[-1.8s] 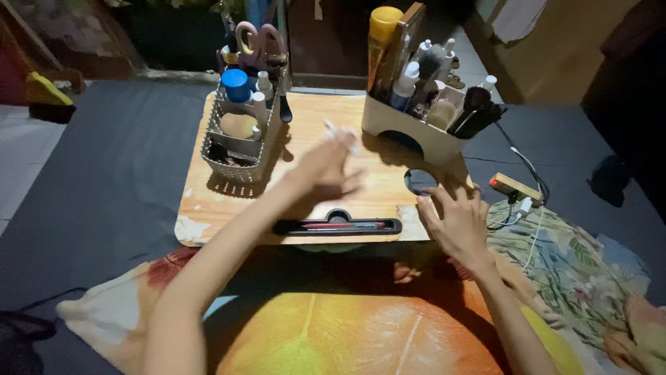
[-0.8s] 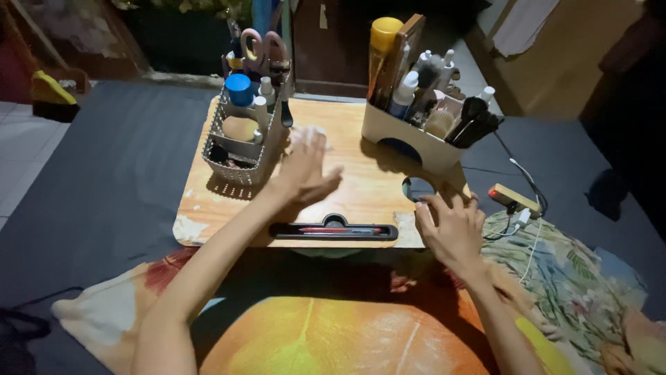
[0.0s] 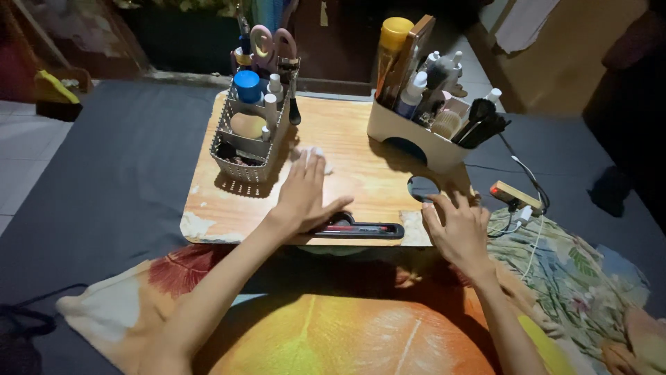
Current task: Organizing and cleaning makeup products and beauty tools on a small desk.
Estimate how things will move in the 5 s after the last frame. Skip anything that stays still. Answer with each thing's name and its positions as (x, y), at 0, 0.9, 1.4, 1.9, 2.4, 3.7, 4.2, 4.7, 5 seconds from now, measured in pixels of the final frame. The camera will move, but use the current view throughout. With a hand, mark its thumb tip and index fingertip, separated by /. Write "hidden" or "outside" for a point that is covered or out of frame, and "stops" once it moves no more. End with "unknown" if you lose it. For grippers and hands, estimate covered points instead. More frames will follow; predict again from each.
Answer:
crumpled white wipe: (310, 158) (284, 195) (299, 178) (364, 186) (320, 190) (335, 184) (371, 162) (431, 141) (425, 159)
beige cosmetics organizer: (424, 132) (420, 131) (419, 134) (385, 131) (377, 128) stops
left hand: (351, 199)/(320, 152) (298, 226)/(288, 189) (324, 215)/(305, 174) (397, 237)/(371, 192) (342, 239)/(331, 195) (337, 195)/(324, 178) (316, 198)/(312, 189) (325, 206)/(316, 175) (326, 207)/(317, 175)
right hand: (427, 208)/(430, 200) (416, 133)/(419, 129) (419, 134)/(412, 123) (390, 132)/(381, 125) (374, 137)/(373, 125) (355, 203)/(338, 183) (379, 167)/(377, 159) (416, 166)/(411, 160) (430, 169)/(418, 167)

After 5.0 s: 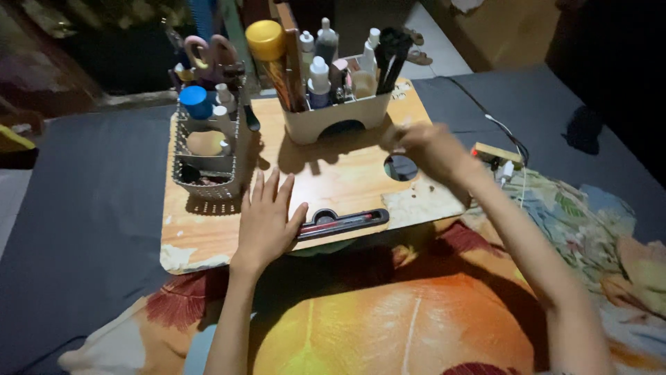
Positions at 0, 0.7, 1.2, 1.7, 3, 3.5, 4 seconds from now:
crumpled white wipe: (395, 138) (421, 139) (384, 156) (341, 176) (378, 162) (354, 185) (437, 157)
right hand: (402, 147)/(390, 146) (428, 149)/(416, 144) (387, 89)/(381, 85) (376, 202)/(335, 190) (377, 181)/(366, 177) (364, 191)/(346, 195) (434, 172)/(423, 160)

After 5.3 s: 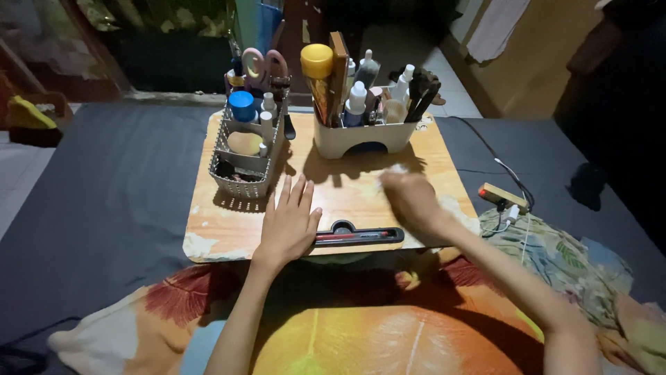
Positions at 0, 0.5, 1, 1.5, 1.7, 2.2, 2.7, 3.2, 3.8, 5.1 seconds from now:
crumpled white wipe: (392, 175) (341, 191) (281, 212) (281, 210) (295, 176) (328, 196) (330, 201) (318, 170) (367, 176) (206, 219)
left hand: (318, 210)/(308, 182) (321, 268)/(304, 233) (334, 288)/(302, 240) (335, 290)/(304, 240) (337, 289)/(304, 237) (336, 289)/(303, 239) (370, 248)/(345, 198) (351, 202)/(332, 194) (383, 210)/(372, 175) (246, 257)/(221, 218)
right hand: (392, 189)/(389, 193) (343, 205)/(337, 203) (289, 209)/(276, 210) (295, 227)/(271, 220) (299, 187)/(289, 180) (333, 213)/(317, 205) (381, 222)/(376, 192) (380, 220)/(391, 183) (376, 222)/(395, 180) (378, 227)/(374, 193)

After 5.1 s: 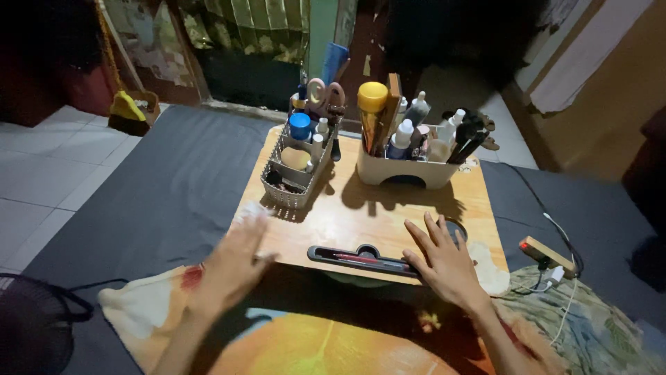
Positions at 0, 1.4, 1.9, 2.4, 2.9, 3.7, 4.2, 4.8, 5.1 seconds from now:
crumpled white wipe: (253, 214) (415, 221) (375, 198) (346, 148) (405, 198) (325, 217) (372, 223) (404, 236) (410, 237)
left hand: (280, 254)/(265, 215) (416, 290)/(410, 237) (400, 245)/(378, 206) (379, 200)/(362, 151) (428, 238)/(407, 203) (312, 253)/(311, 220) (377, 267)/(366, 224) (370, 258)/(377, 236) (372, 275)/(379, 241)
right hand: (406, 255)/(408, 221) (407, 248)/(426, 216) (414, 244)/(430, 215) (412, 247)/(428, 216) (412, 246)/(443, 212) (428, 241)/(444, 211) (387, 229)/(403, 205) (399, 219)/(400, 210) (411, 167)/(421, 150)

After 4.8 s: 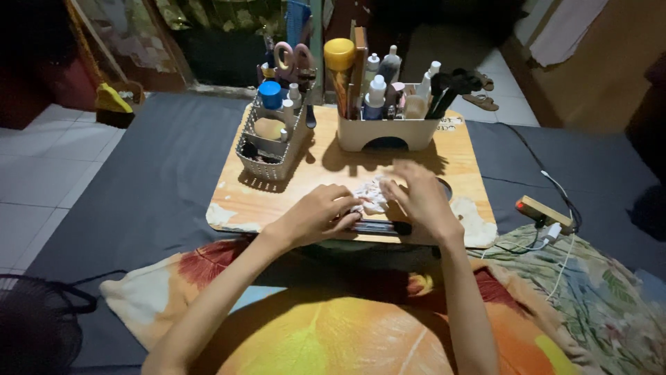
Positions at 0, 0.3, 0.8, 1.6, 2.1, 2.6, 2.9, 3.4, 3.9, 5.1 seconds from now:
crumpled white wipe: (369, 196) (372, 196) (372, 196) (372, 196) (365, 200) (372, 197) (366, 195) (376, 181) (318, 257) (358, 196)
beige cosmetics organizer: (387, 126) (388, 123) (387, 147) (390, 156) stops
red tube with gold cap: (340, 80) (340, 80) (340, 80) (340, 80) (346, 88) (255, 56) (296, 189) (327, 211) (354, 214) (369, 235)
left hand: (356, 226)/(362, 203) (359, 243)/(364, 209) (361, 246)/(362, 213) (346, 137)/(313, 99) (347, 104)/(346, 58) (239, 93)/(193, 59) (224, 185)/(242, 141) (300, 166)/(340, 158) (344, 175)/(387, 174) (366, 195)/(389, 200)
right hand: (385, 185)/(386, 176) (395, 131)/(405, 112) (415, 157)/(407, 135) (369, 184)/(376, 173) (366, 210)/(365, 191) (368, 204)/(370, 192) (376, 201)/(375, 191) (396, 194)/(396, 176) (339, 272)/(326, 260) (389, 218)/(386, 202)

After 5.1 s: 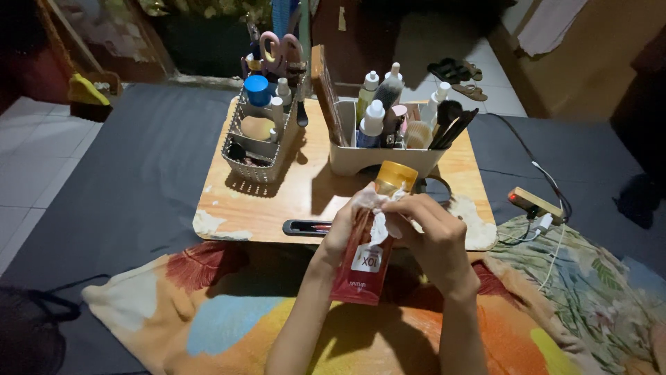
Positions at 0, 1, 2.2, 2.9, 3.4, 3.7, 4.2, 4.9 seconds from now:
crumpled white wipe: (377, 214) (408, 189) (342, 246) (354, 219) (336, 211) (386, 168) (378, 179) (349, 185)
red tube with gold cap: (371, 237) (374, 239) (355, 221) (330, 200) (343, 194) (347, 176) (389, 170) (370, 181)
left hand: (364, 192)/(388, 196) (368, 186)/(402, 186) (331, 172)/(380, 174) (302, 197)/(314, 166) (324, 215)/(293, 187) (294, 230)/(272, 191) (324, 185)/(350, 170) (295, 187)/(325, 172)
right hand: (390, 217)/(388, 202) (415, 199)/(417, 174) (358, 241)/(342, 229) (368, 225)/(348, 201) (348, 250)/(333, 204) (371, 195)/(359, 178) (377, 214)/(361, 183) (332, 232)/(343, 170)

